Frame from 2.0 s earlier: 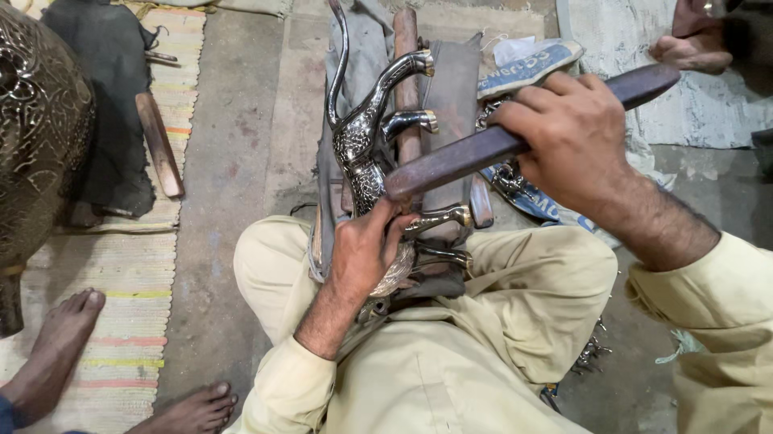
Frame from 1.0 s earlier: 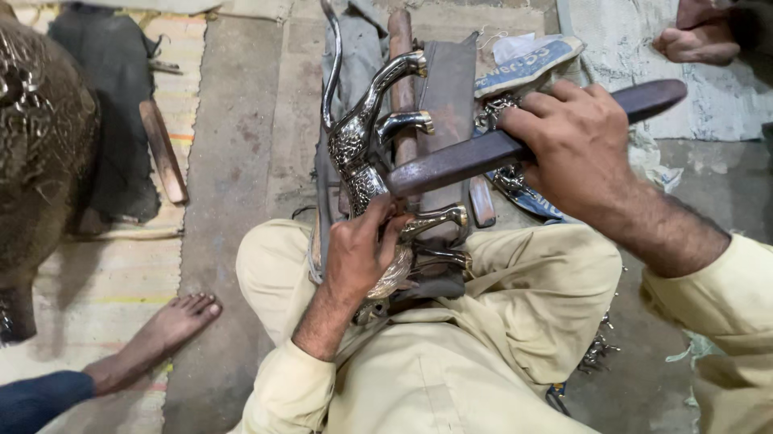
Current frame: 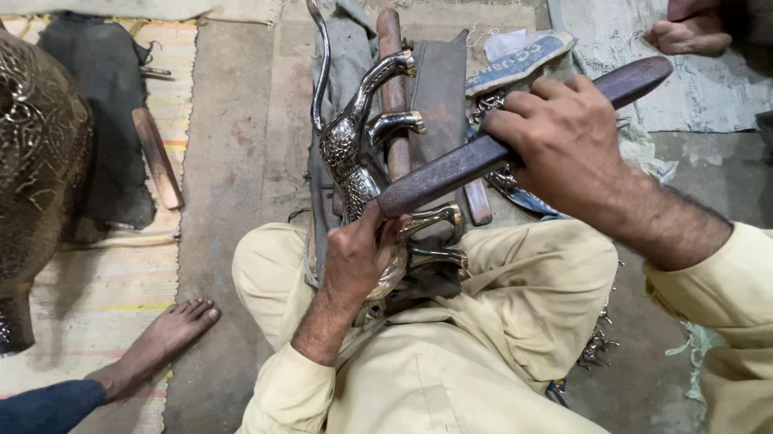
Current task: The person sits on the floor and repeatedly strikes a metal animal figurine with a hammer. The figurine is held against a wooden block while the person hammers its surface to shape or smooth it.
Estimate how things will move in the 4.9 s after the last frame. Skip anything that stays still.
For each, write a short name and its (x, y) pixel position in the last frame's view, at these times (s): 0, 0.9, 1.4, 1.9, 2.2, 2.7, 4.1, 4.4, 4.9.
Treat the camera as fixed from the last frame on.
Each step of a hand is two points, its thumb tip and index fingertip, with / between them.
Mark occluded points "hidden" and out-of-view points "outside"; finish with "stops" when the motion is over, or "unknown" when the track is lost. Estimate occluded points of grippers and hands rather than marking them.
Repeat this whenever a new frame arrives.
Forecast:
dark wooden mallet bar: (524, 136) (532, 130) (501, 134) (523, 135) (513, 136) (498, 131) (525, 127) (502, 132) (506, 128)

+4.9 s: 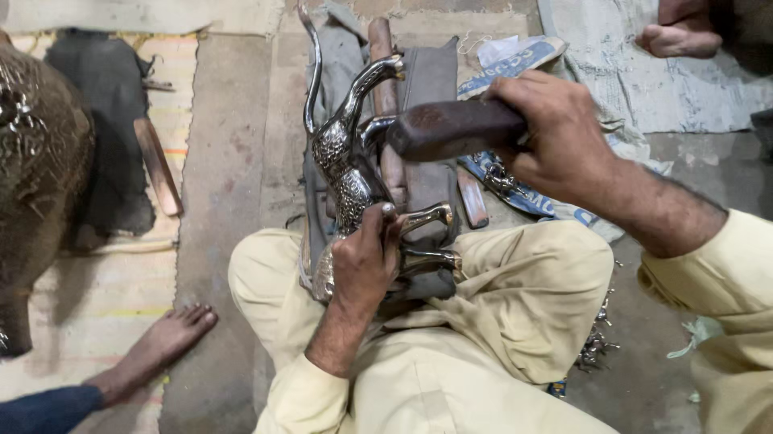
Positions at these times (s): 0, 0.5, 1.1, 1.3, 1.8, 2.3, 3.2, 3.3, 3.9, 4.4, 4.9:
dark wooden mallet bar: (498, 127) (535, 139) (507, 186) (504, 189) (463, 161) (468, 106) (442, 102) (452, 107) (490, 88) (477, 108) (444, 107)
small metal chisel: (385, 221) (356, 224) (342, 185) (341, 187) (345, 200) (348, 213) (351, 205) (348, 206) (353, 198) (358, 205) (362, 201)
left hand: (400, 219)/(385, 205) (375, 213)/(365, 207) (367, 199)/(356, 172) (367, 200)/(355, 175) (371, 205)/(354, 191) (369, 208)/(341, 184) (373, 203)/(353, 187) (374, 206)/(355, 190) (374, 203)/(358, 186) (377, 208)/(361, 186) (382, 205)/(363, 185)
right hand: (492, 137)/(483, 118) (512, 151)/(502, 136) (494, 205)/(488, 195) (492, 215)/(488, 197) (465, 179)/(465, 151) (456, 118)/(442, 104) (449, 110)/(436, 94) (446, 115)/(431, 93) (481, 103)/(460, 84) (474, 122)/(458, 104) (473, 114)/(454, 93)

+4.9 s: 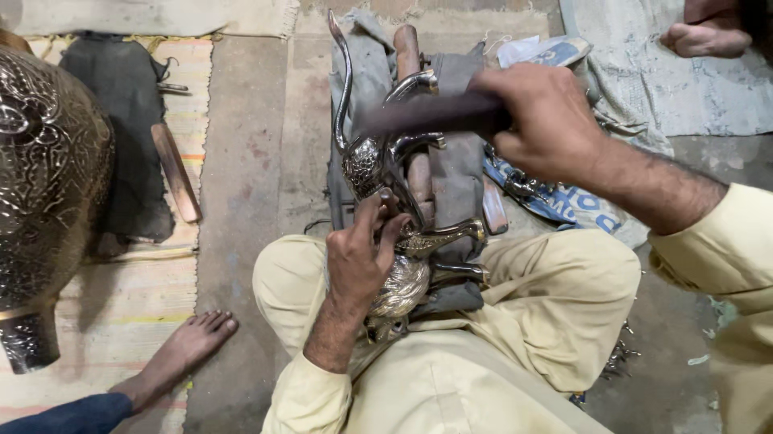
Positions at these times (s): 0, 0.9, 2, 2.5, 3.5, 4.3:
dark wooden mallet bar: (471, 115) (484, 113) (509, 126) (498, 111) (533, 131) (521, 142)
small metal chisel: (382, 207) (390, 202) (386, 204) (388, 203) (401, 207) (400, 204)
left hand: (402, 212)/(384, 191) (404, 214)/(389, 185) (395, 210)/(384, 186) (396, 211)/(387, 188) (403, 222)/(401, 198) (400, 220)/(401, 198)
right hand: (501, 123)/(482, 101) (519, 132)/(496, 104) (506, 145)/(490, 109) (520, 139)/(500, 108) (515, 162)/(522, 140) (507, 161)/(510, 129)

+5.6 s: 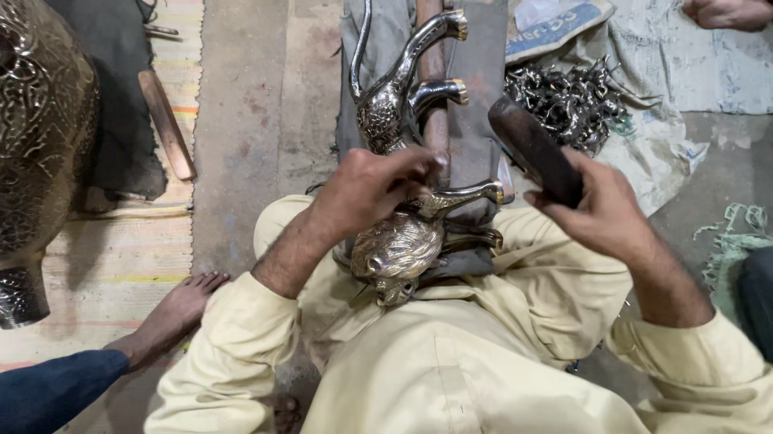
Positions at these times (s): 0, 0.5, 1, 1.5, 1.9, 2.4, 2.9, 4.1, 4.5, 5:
dark wooden mallet bar: (543, 159) (566, 184) (577, 169) (565, 179) (568, 181) (561, 201) (542, 252) (526, 89) (523, 89) (521, 79)
small metal chisel: (425, 171) (430, 178) (437, 181) (438, 180) (440, 182) (432, 187) (331, 191) (386, 175) (393, 172) (399, 171)
engraved metal lion figurine: (394, 157) (405, 156) (407, 154) (405, 153) (405, 152) (408, 153) (403, 170) (404, 165) (403, 164) (399, 160)
left hand: (421, 192)/(436, 156) (428, 199)/(444, 172) (430, 200)/(441, 173) (424, 194)/(447, 169) (429, 198)/(447, 176) (423, 197)/(449, 182) (345, 203)/(334, 177) (393, 191)/(392, 162) (389, 187)/(388, 157) (396, 185)/(392, 154)
right hand: (529, 198)/(539, 169) (563, 189)/(561, 160) (555, 181)/(567, 155) (567, 190)/(566, 161) (564, 184)/(575, 159) (562, 207)/(565, 178) (519, 247)/(522, 245) (523, 104)/(497, 78) (522, 100)/(506, 74) (535, 108)/(502, 67)

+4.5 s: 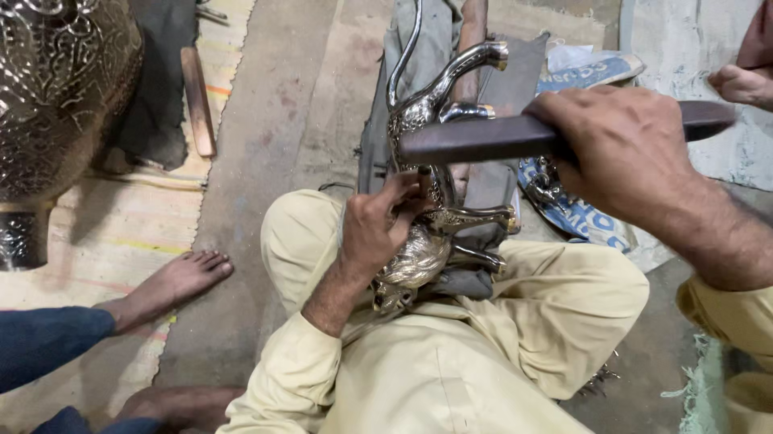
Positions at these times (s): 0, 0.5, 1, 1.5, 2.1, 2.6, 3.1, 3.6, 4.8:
dark wooden mallet bar: (565, 133) (566, 123) (562, 132) (554, 113) (573, 118) (590, 104) (596, 123) (609, 153) (555, 136)
small metal chisel: (418, 184) (425, 185) (419, 183) (425, 180) (433, 182) (437, 186) (443, 188) (443, 189) (432, 179)
engraved metal lion figurine: (428, 178) (425, 173) (429, 168) (433, 165) (431, 160) (432, 159) (437, 160) (439, 159) (451, 168)
left hand: (411, 198)/(417, 169) (418, 198)/(421, 167) (416, 194)/(419, 169) (422, 193)/(424, 163) (431, 195)/(431, 165) (435, 198)/(436, 168) (432, 199)/(444, 174) (427, 200)/(445, 173) (427, 195)/(432, 160)
right hand: (561, 143)/(552, 116) (573, 154)/(551, 108) (555, 150)/(552, 113) (569, 135)/(547, 102) (566, 125)/(567, 93) (580, 135)/(585, 103) (591, 151)/(588, 125) (593, 171)/(593, 136) (546, 154)/(556, 113)

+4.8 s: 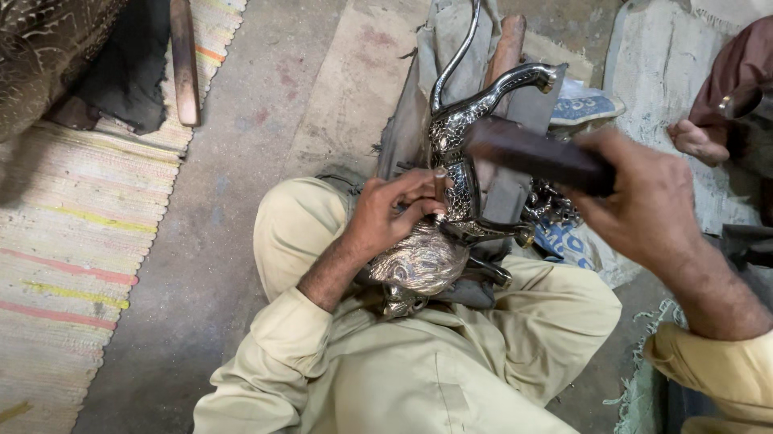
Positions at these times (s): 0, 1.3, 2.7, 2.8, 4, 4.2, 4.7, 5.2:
dark wooden mallet bar: (568, 164) (546, 275) (551, 209) (537, 208) (534, 196) (536, 195) (555, 176) (538, 207)
small metal chisel: (440, 189) (330, 193) (467, 199) (463, 199) (460, 201) (464, 201) (456, 195) (457, 196)
engraved metal lion figurine: (454, 181) (432, 176) (402, 182) (399, 182) (398, 184) (401, 183) (400, 177) (401, 176)
left hand: (432, 204)/(443, 171) (343, 206)/(334, 174) (463, 220)/(465, 189) (463, 221)/(463, 191) (456, 219)/(461, 191) (460, 217)/(469, 189) (453, 214)/(455, 187) (452, 215)/(453, 190)
right hand: (558, 180)/(571, 144) (525, 262)/(526, 264) (524, 236)/(534, 215) (533, 235)/(542, 203) (528, 228)/(535, 206) (528, 228)/(536, 208) (537, 215)/(547, 197) (536, 217)/(542, 195)

